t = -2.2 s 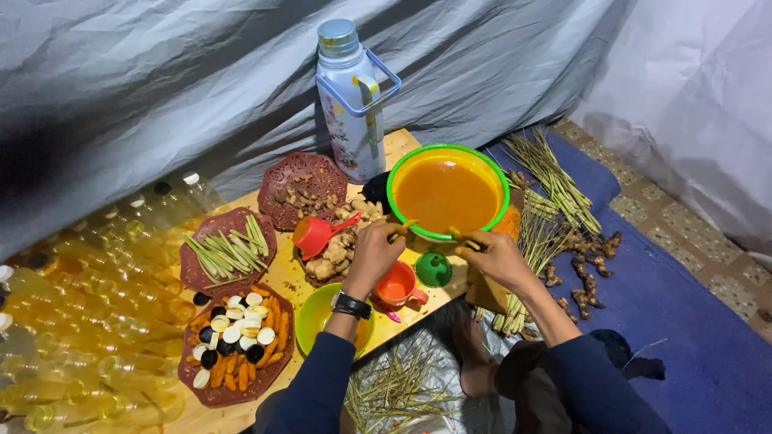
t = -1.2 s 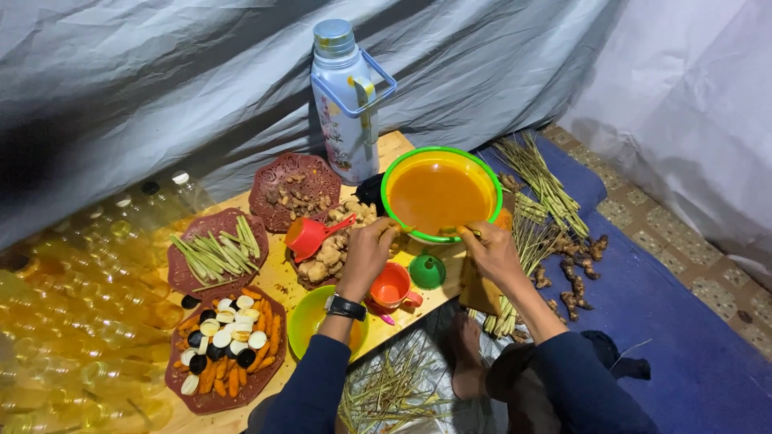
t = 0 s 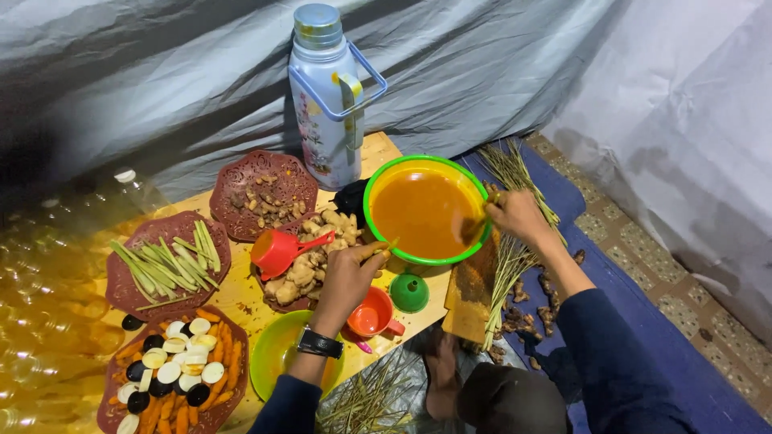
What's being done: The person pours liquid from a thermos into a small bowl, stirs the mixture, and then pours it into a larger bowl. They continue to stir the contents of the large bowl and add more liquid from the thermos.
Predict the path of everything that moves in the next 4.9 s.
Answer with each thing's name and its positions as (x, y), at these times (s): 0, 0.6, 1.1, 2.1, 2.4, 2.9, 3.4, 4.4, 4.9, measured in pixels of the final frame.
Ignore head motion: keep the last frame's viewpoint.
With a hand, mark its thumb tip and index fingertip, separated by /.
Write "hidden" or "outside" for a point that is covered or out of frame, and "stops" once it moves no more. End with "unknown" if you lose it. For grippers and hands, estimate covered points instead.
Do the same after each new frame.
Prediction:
turmeric-stained lemongrass stalk: (378, 251) (377, 248) (376, 250) (351, 252) (346, 249) (341, 254) (346, 251) stops
turmeric-stained lemongrass stalk: (487, 211) (478, 186) (476, 201) (451, 220) (416, 224) (443, 210) (416, 225) (410, 217) (445, 229)
left hand: (384, 253)/(384, 244) (386, 254)/(385, 243) (385, 256)/(384, 244) (363, 256)/(365, 242) (352, 255)/(356, 244) (349, 257)/(354, 245) (354, 254)/(359, 242) stops
right hand: (487, 209)/(488, 211) (482, 180)/(481, 180) (473, 201)/(477, 202) (451, 217)/(456, 222) (410, 235)/(414, 237) (444, 207)/(445, 211) (407, 231)/(421, 232) (409, 220)/(405, 216) (448, 230)/(452, 236)

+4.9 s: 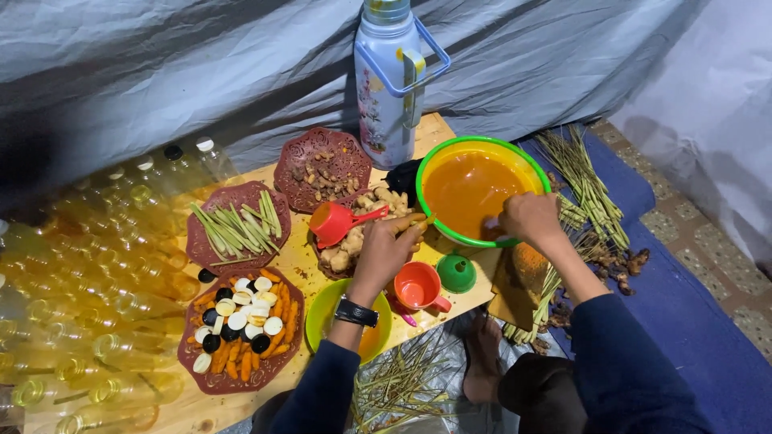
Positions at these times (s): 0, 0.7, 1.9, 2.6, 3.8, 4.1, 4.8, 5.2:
turmeric-stained lemongrass stalk: (413, 225) (416, 226) (424, 225) (426, 223) (424, 226) (424, 225) (423, 225) (431, 219)
turmeric-stained lemongrass stalk: (503, 217) (500, 197) (526, 199) (501, 211) (498, 233) (496, 230) (514, 219) (500, 182)
right hand: (507, 219)/(509, 224) (506, 203)/(504, 206) (534, 195)/(527, 195) (506, 206)/(504, 209) (499, 229)/(496, 234) (500, 228)/(495, 230) (517, 222)/(519, 223) (501, 181)/(499, 182)

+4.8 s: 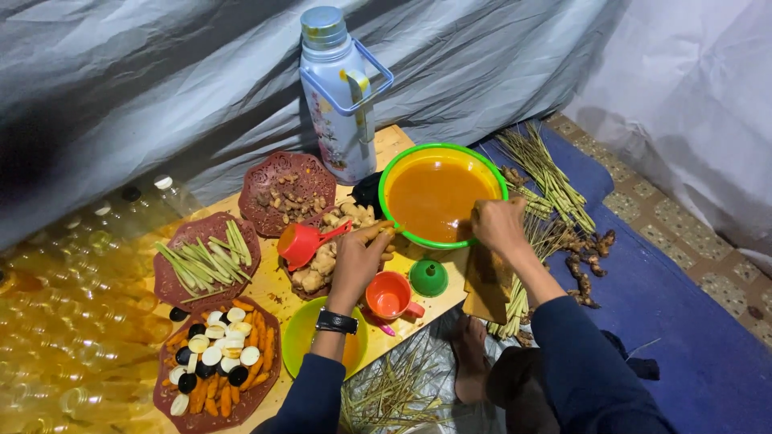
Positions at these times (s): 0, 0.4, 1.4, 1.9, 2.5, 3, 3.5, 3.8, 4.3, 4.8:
turmeric-stained lemongrass stalk: (474, 217) (457, 183) (482, 182) (434, 193) (484, 181) (430, 183) (408, 188) (405, 192) (407, 199) (422, 212)
left hand: (389, 233)/(389, 226) (389, 232)/(389, 225) (384, 234)/(385, 226) (383, 236)/(388, 233) (385, 238)/(391, 250) (386, 239)/(390, 231) (388, 239)/(392, 237) (387, 239)/(393, 245) (389, 241)/(391, 232) (388, 240)/(390, 232)
right hand: (478, 219)/(479, 221) (458, 183)/(457, 183) (481, 183)/(484, 185) (431, 196)/(434, 199) (483, 179)/(490, 183) (429, 185)/(428, 182) (409, 185)/(414, 191) (405, 189)/(418, 196) (406, 200)/(413, 206) (421, 214)/(428, 219)

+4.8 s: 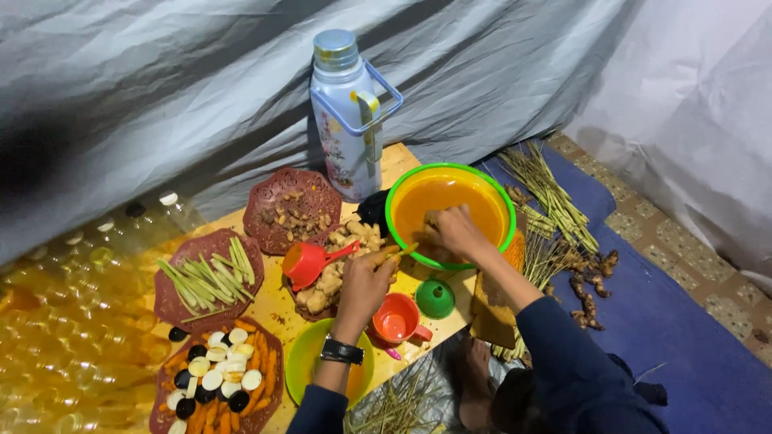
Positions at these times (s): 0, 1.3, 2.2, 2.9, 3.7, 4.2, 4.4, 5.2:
turmeric-stained lemongrass stalk: (396, 254) (392, 254) (392, 255) (391, 253) (357, 241) (315, 328) (318, 347) (314, 345)
turmeric-stained lemongrass stalk: (427, 230) (483, 219) (451, 232) (469, 247) (488, 267) (386, 384) (383, 398) (386, 406)
left hand: (394, 259)/(395, 250) (392, 258)/(395, 249) (392, 259)/(397, 258) (390, 256)/(392, 247) (351, 258)/(358, 247) (323, 333)/(324, 343) (322, 356)/(319, 370) (306, 255)/(310, 247)
right hand: (425, 232)/(433, 237) (484, 219)/(487, 222) (452, 231)/(449, 231) (468, 246)/(464, 248) (488, 247)/(485, 250) (378, 362)/(374, 350) (369, 379)/(366, 370) (411, 164)/(413, 162)

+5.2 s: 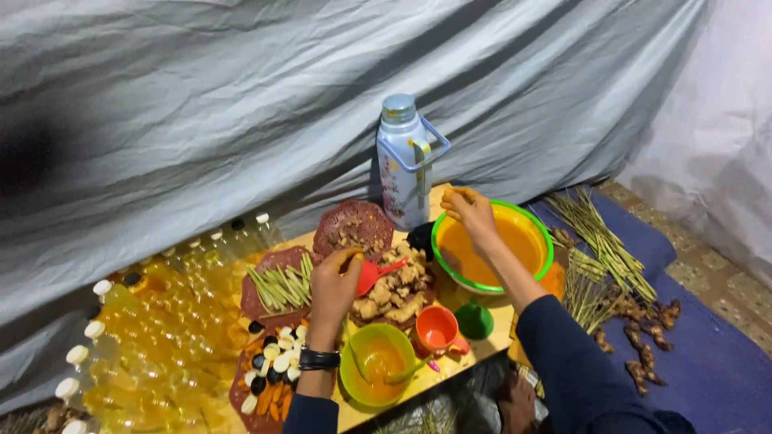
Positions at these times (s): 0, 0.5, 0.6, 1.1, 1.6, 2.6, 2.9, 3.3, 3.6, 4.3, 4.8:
light blue floral thermos: (405, 171) (405, 171) (405, 171) (396, 159) (400, 131) (562, 258) (600, 279) (600, 285) (604, 301) (588, 317) (590, 318)
light blue thermos cap: (399, 107) (399, 107) (399, 107) (391, 96) (403, 67) (566, 141) (572, 172) (527, 157) (453, 191) (339, 260) (338, 262)
left hand: (358, 257)/(361, 252) (340, 199)/(345, 196) (333, 194)/(337, 190) (319, 198)/(322, 186) (312, 199)/(317, 190) (590, 151)/(602, 99) (581, 200)/(593, 141) (552, 167)/(521, 145) (477, 182)/(446, 170) (348, 248)/(338, 245) (345, 249)/(337, 246)
right hand: (446, 192)/(449, 191) (438, 140)/(437, 156) (437, 139)/(437, 157) (418, 137)/(410, 154) (431, 126)/(425, 142) (654, 207)/(637, 244) (643, 234)/(644, 267) (621, 240)/(624, 265) (597, 245)/(611, 267) (550, 256)/(568, 273) (540, 252)/(560, 268)

